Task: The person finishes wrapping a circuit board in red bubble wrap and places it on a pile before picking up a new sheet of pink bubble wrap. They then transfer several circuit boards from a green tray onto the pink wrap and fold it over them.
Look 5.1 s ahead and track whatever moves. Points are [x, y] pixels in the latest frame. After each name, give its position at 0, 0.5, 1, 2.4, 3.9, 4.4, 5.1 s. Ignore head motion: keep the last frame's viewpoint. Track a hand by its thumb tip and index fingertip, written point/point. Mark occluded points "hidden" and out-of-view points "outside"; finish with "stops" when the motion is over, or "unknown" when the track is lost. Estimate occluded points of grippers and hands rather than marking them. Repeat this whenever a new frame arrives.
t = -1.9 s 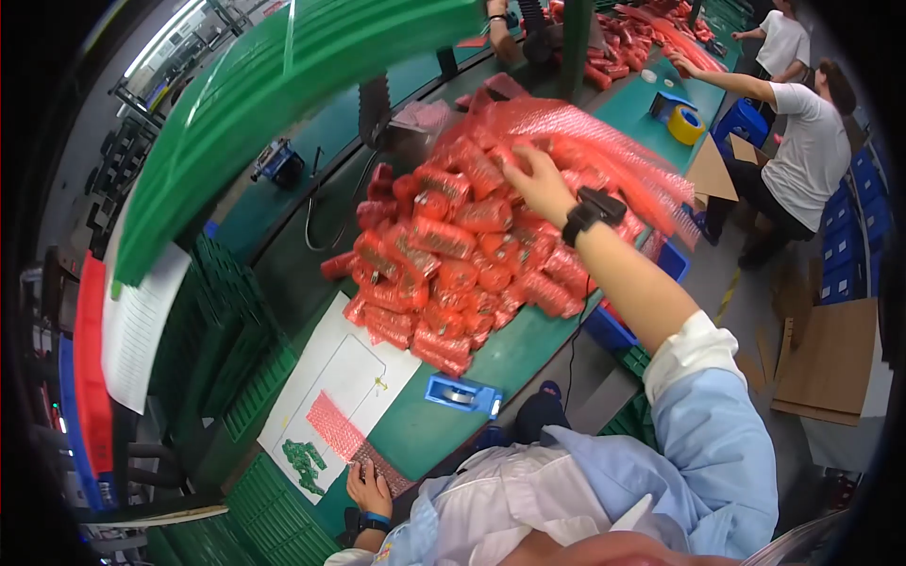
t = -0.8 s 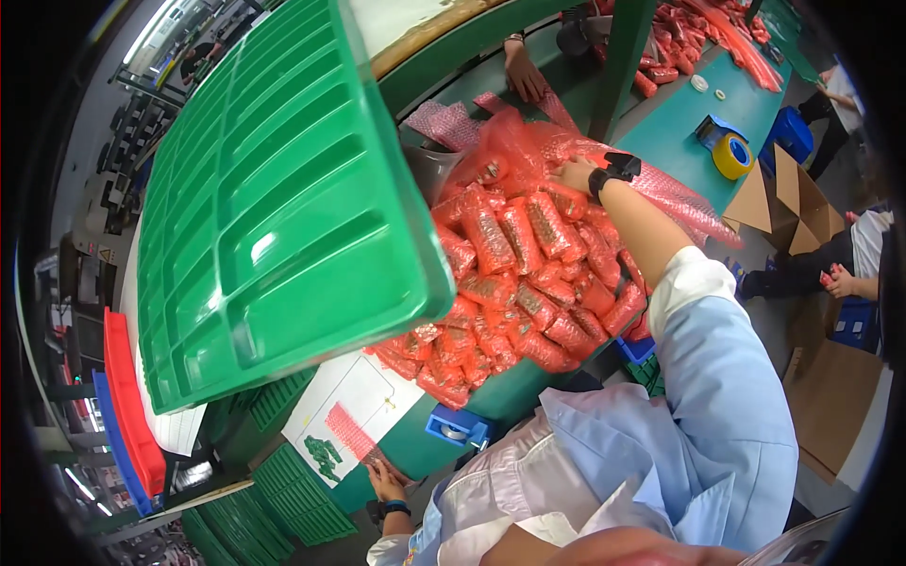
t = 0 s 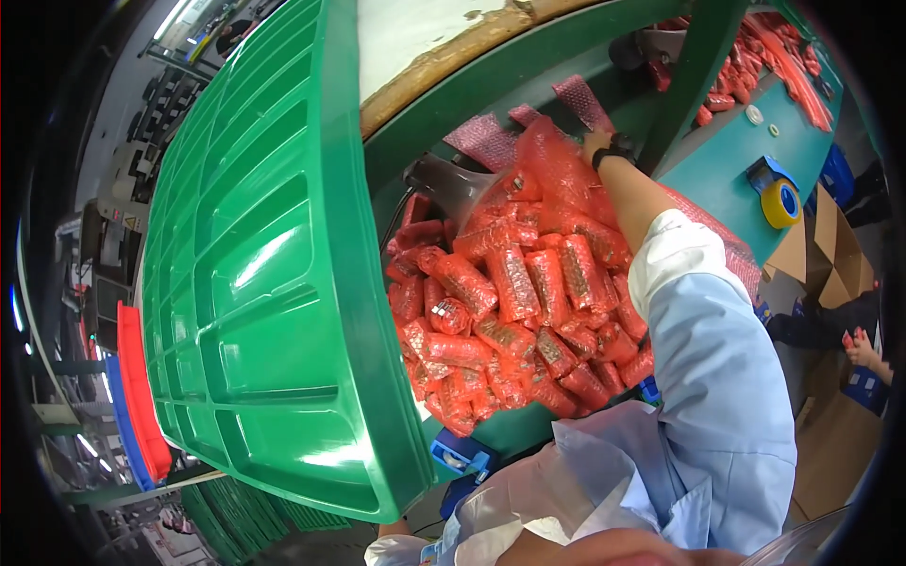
small green circuit board: hidden hidden hidden [370, 435] [355, 431] stops
left hand: [384, 479]/[375, 462] [389, 475]/[376, 461] [399, 468]/[386, 454] [408, 467]/[396, 453] [390, 476]/[383, 463] [384, 474]/[376, 461] [393, 480]/[386, 466]
right hand: [580, 145]/[585, 139] [579, 99]/[586, 105] [662, 155]/[653, 133] [379, 432]/[365, 426] [367, 429]/[355, 422] [360, 419]/[354, 416] [364, 422]/[356, 418]

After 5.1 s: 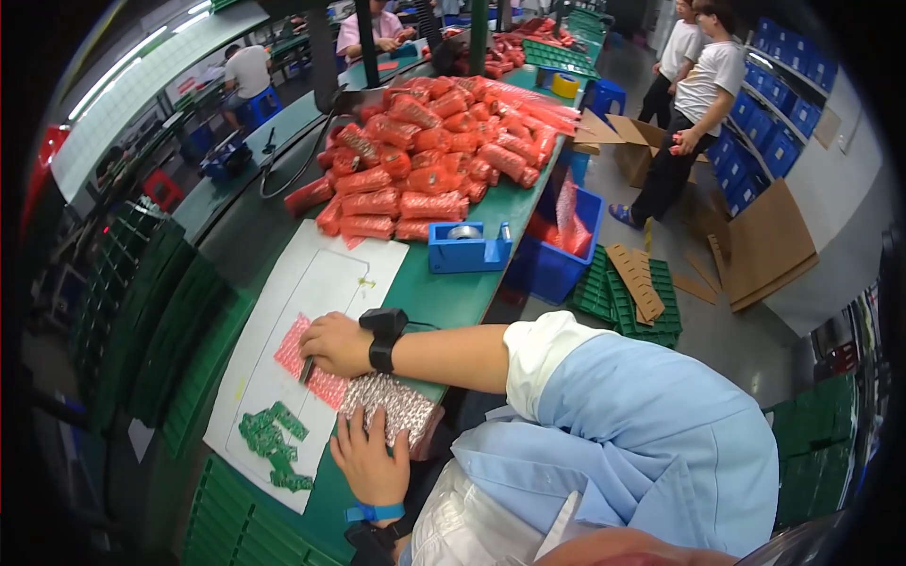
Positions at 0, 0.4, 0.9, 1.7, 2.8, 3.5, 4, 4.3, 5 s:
pink bubble wrap strip: [354, 388] [366, 392] [376, 394] [361, 378] [329, 371] [345, 388] stops
left hand: [402, 434]/[379, 411] [394, 438]/[372, 413] [392, 435]/[371, 409] [394, 441]/[372, 416] [358, 443]/[338, 435] [325, 463]/[302, 478] [413, 422]/[397, 443] [460, 406]/[442, 427] [510, 414]/[497, 428]
right hand: [319, 361]/[307, 358] [312, 362]/[300, 359] [334, 377]/[304, 346] [588, 127]/[595, 115] [632, 139]/[632, 145] [599, 128]/[599, 135] [603, 147]/[601, 153] [596, 95]/[595, 97] [559, 87]/[560, 83]

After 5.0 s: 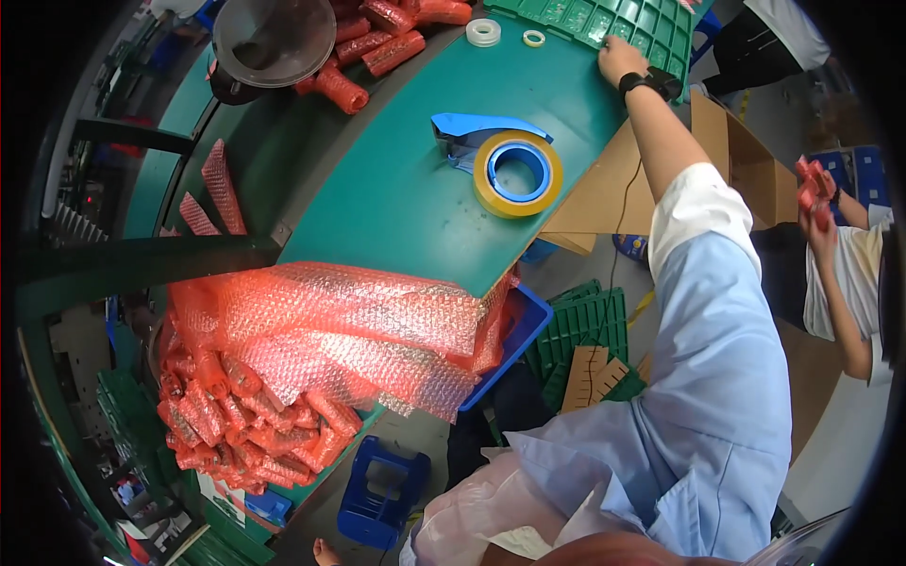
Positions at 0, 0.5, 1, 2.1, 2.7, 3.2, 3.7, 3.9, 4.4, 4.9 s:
small green circuit board: hidden hidden hidden [310, 535] [258, 513] hidden hidden hidden [302, 526] [244, 532]
left hand: [314, 535]/[312, 532] [320, 542]/[320, 541] [334, 543]/[333, 542] [282, 565]/[278, 560] [231, 556]/[226, 553] outside outside [309, 551]/[310, 551] [285, 554]/[282, 552] [263, 523]/[252, 519]
right hand: [597, 51]/[607, 39] [610, 56]/[619, 33] [745, 70]/[727, 47] [306, 535]/[294, 524] [255, 515]/[248, 505] [268, 504]/[262, 493] [279, 513]/[275, 506] [290, 513]/[286, 507] [303, 527]/[295, 521] [242, 534]/[230, 528]

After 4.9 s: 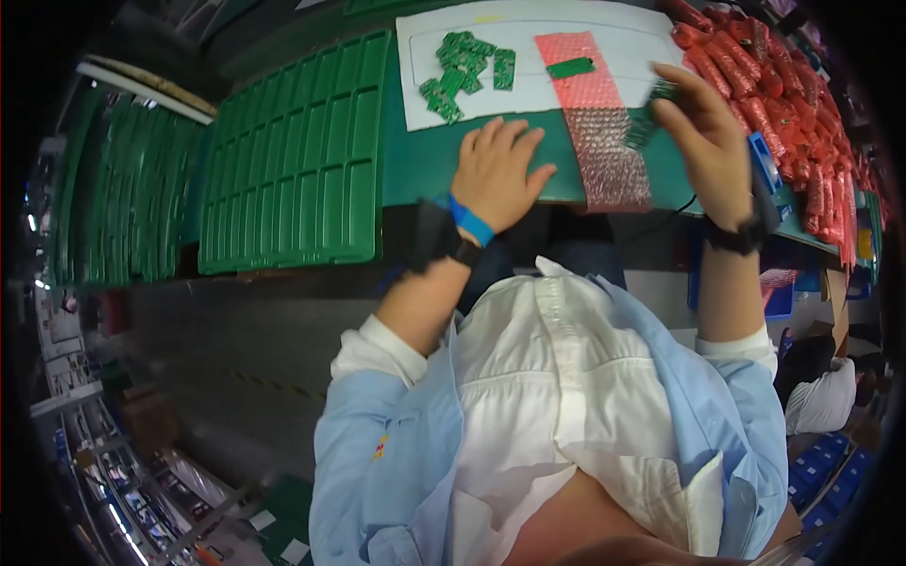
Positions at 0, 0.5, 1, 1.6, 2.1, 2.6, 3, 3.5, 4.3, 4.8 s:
pink bubble wrap strip: [597, 120] [576, 118] [586, 143] [580, 145] [579, 150] [579, 147] [581, 148] [598, 158] [599, 176] [601, 183]
small green circuit board: [571, 67] [571, 67] [529, 101] [582, 116] [552, 98] [538, 96] [535, 95] [584, 112] hidden hidden
small green circuit board: [648, 113] [584, 149] [573, 83] hidden hidden hidden hidden hidden hidden hidden
left hand: [550, 167]/[540, 134] [557, 180]/[552, 136] [574, 181]/[566, 154] [564, 195]/[559, 174] [586, 150]/[574, 114] [583, 150]/[573, 111] [579, 149]/[567, 116] [591, 169]/[595, 140] [596, 147]/[597, 113] [594, 168]/[594, 134]
right hand: [662, 107]/[655, 70] [591, 140]/[586, 116] [566, 85]/[563, 84] [599, 101]/[606, 108] [567, 85]/[583, 91] [548, 79]/[561, 74] [545, 68]/[555, 64] [620, 98]/[620, 97] [625, 146]/[611, 137] [605, 122]/[610, 110]

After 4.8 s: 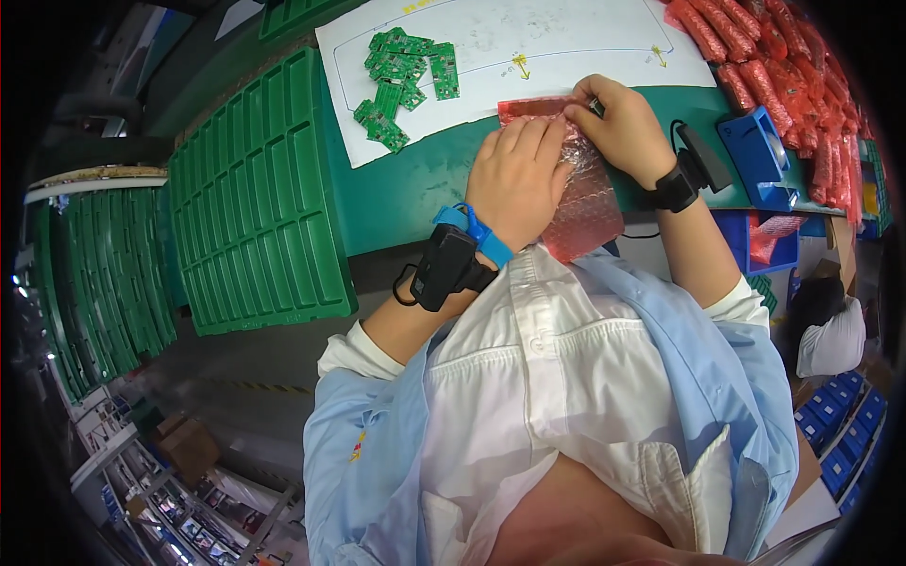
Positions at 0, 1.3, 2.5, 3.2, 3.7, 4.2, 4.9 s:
small green circuit board: hidden [538, 99] [531, 108] [530, 103] [533, 110] [537, 123] hidden
left hand: [566, 168]/[561, 129] [567, 168]/[558, 128] [568, 166]/[559, 127] [563, 167]/[555, 129] [561, 176]/[559, 147] stops
right hand: [574, 106]/[578, 90] [577, 111]/[559, 87] [564, 114]/[540, 91] [560, 109]/[537, 87] [554, 109]/[555, 97] [559, 123]/[561, 107] [503, 64]/[469, 52]

